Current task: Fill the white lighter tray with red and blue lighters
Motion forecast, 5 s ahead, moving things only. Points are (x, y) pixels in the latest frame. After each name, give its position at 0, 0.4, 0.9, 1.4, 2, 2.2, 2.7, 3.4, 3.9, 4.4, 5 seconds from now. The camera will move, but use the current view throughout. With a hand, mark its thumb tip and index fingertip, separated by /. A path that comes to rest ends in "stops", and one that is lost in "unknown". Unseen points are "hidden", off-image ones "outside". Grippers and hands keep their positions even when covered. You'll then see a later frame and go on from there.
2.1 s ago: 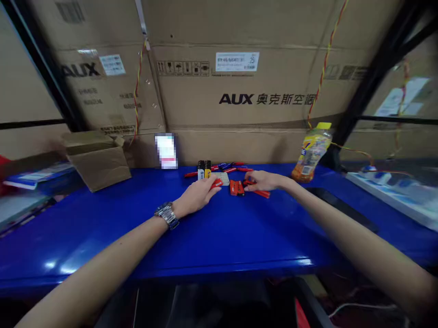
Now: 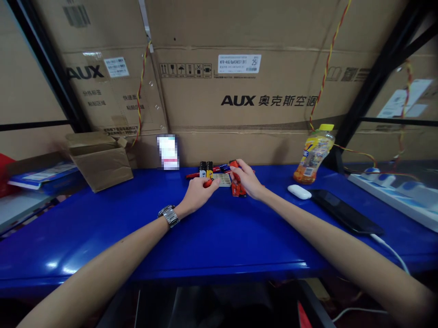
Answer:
red lighter: (208, 183) (210, 185) (210, 184) (206, 180) (205, 180) (206, 180) (208, 181) (216, 168) stops
red lighter: (235, 170) (243, 172) (242, 173) (236, 166) (217, 166) (215, 167) hidden hidden hidden hidden hidden
red lighter: (235, 190) (235, 190) (235, 190) (235, 190) (235, 190) (235, 190) (235, 190) (235, 190) (234, 188) (228, 188) (220, 187)
red lighter: (242, 190) (242, 190) (242, 190) (242, 190) (242, 190) (242, 190) (242, 190) (242, 190) (242, 190) (243, 186) (243, 181)
left hand: (219, 179)/(208, 192) (218, 186)/(207, 192) (218, 185)/(207, 192) (211, 185)/(205, 188) (210, 184)/(204, 187) (210, 184)/(205, 187) (214, 189)/(210, 187) (214, 190)/(214, 185) (233, 208)/(237, 193) (227, 197)/(222, 199) (225, 191)/(220, 190)
right hand: (229, 165)/(232, 169) (230, 167)/(240, 178) (231, 174)/(241, 179) (233, 156)/(228, 163) (214, 166)/(219, 167) (219, 171)/(215, 165) (210, 175)/(214, 176) (217, 168)/(215, 163) (239, 179)/(239, 181) unknown

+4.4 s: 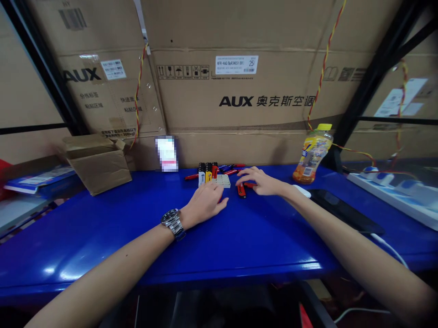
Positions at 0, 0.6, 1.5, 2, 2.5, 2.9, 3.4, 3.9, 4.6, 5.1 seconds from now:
red lighter: (228, 189) (220, 189) (215, 190) (214, 187) (209, 185) (209, 184) (211, 183) (216, 175) (216, 176) hidden
red lighter: (243, 187) (244, 182) (249, 176) (246, 176) (222, 172) (216, 172) hidden hidden hidden hidden
red lighter: (250, 185) (250, 185) (250, 185) (250, 185) (250, 185) (250, 185) hidden hidden (250, 186) (217, 193)
left hand: (228, 199)/(222, 201) (225, 192)/(220, 192) (224, 192)/(212, 198) (219, 192)/(211, 196) (214, 188)/(209, 193) (214, 188)/(207, 192) (215, 190)/(213, 184) (212, 191)/(211, 186) (213, 191)/(213, 188) (220, 184)/(219, 192)

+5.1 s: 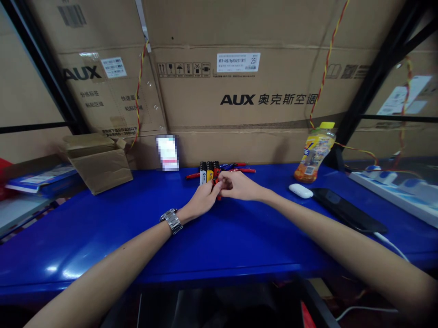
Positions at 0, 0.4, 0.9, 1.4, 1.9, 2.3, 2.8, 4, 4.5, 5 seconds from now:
white lighter tray: (214, 180) (214, 180) (214, 180) (214, 180) (214, 180) (214, 180) (216, 182) (234, 191) (223, 184) (215, 179)
red lighter: (219, 191) (212, 180) (210, 185) (211, 185) (221, 174) (217, 177) (213, 174) stops
red lighter: (193, 176) (193, 176) (193, 176) (193, 176) (193, 176) (193, 176) hidden (208, 174) (199, 196) (222, 195)
red lighter: hidden hidden hidden hidden hidden hidden hidden (211, 173) (192, 203) (216, 197)
left hand: (221, 182)/(220, 191) (219, 176)/(219, 182) (218, 186)/(210, 193) (217, 191)/(210, 193) (207, 182)/(207, 168) (191, 177)/(193, 169) (195, 182)/(196, 177) (203, 177)/(206, 175) (191, 204)/(192, 204) (220, 198)/(220, 193)
right hand: (221, 191)/(221, 187) (231, 180)/(232, 183) (234, 184)/(232, 186) (226, 183)/(227, 186) (226, 168)/(226, 169) (218, 172)/(219, 169) (224, 184)/(222, 181) (248, 195)/(245, 198) (232, 188)/(232, 191) (228, 172)/(224, 173)

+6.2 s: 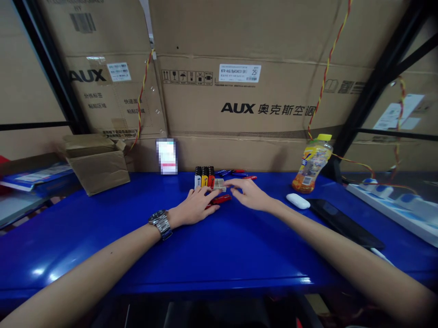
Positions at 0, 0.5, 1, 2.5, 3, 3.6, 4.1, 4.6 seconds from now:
red lighter: (214, 203) (225, 205) (227, 206) (205, 208) stops
red lighter: (222, 199) (218, 204) hidden (207, 200) stops
red lighter: (241, 183) (239, 192) (230, 197) stops
red lighter: (249, 178) (249, 178) hidden (236, 178) (233, 178) (219, 168) (216, 173) hidden
left hand: (219, 206)/(222, 192) (218, 208)/(224, 202) (219, 209)/(224, 202) (212, 187)/(202, 196) (211, 187)/(203, 193) (208, 188)/(203, 191) (208, 188)/(201, 191) (208, 190)/(205, 192)
right hand: (234, 189)/(221, 186) (249, 193)/(234, 192) unknown

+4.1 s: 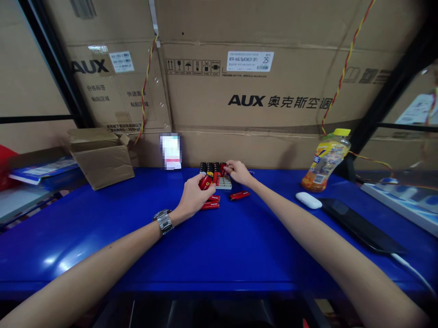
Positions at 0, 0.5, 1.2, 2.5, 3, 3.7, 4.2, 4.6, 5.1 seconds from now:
red lighter: (210, 206) (210, 206) (211, 202) (209, 185) (207, 185) (206, 186) (202, 182) (203, 182) (206, 184)
red lighter: (205, 182) (207, 184) (224, 169) (222, 170) (222, 170) (222, 170) (222, 170) hidden hidden
red lighter: (239, 196) (239, 196) (239, 196) (239, 184) (241, 186) (249, 182) (243, 184) (224, 172) hidden
left hand: (214, 185)/(207, 188) (214, 187)/(211, 189) (217, 200)/(210, 203) (219, 189)/(212, 186) (214, 175)/(210, 177) (217, 188)/(208, 193) (215, 188)/(210, 186) stops
right hand: (224, 168)/(225, 171) (213, 177)/(214, 180) (228, 167)/(228, 169) (231, 185)/(234, 184) (237, 172)/(237, 182) (249, 171)/(247, 184) (236, 168)/(238, 175) (224, 169)/(223, 168) (213, 175)/(214, 176)

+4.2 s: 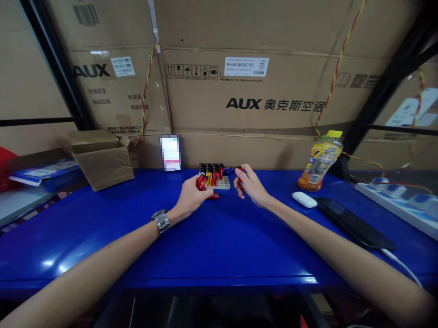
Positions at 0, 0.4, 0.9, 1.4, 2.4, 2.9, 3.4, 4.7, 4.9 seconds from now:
red lighter: (201, 182) (202, 183) (205, 184) (228, 170) (222, 176) hidden hidden hidden hidden
red lighter: (214, 196) (214, 196) (214, 196) (214, 196) (210, 194) (214, 189) (227, 205) (202, 187) (204, 188)
red lighter: (240, 183) (223, 173) hidden hidden hidden hidden hidden hidden hidden
left hand: (214, 188)/(209, 186) (211, 188)/(207, 187) (211, 190)/(209, 187) (208, 194)/(208, 191) (209, 198)/(208, 196) (214, 188)/(213, 178) (219, 195)/(221, 184) (217, 190)/(205, 182) (219, 193)/(207, 181)
right hand: (234, 169)/(236, 175) (223, 169)/(222, 169) (212, 175)/(213, 176) (231, 162)/(232, 163) (223, 177)/(225, 175) (234, 173)/(230, 167) (243, 174)/(237, 171) (242, 182)/(238, 177) (242, 179)/(238, 175)

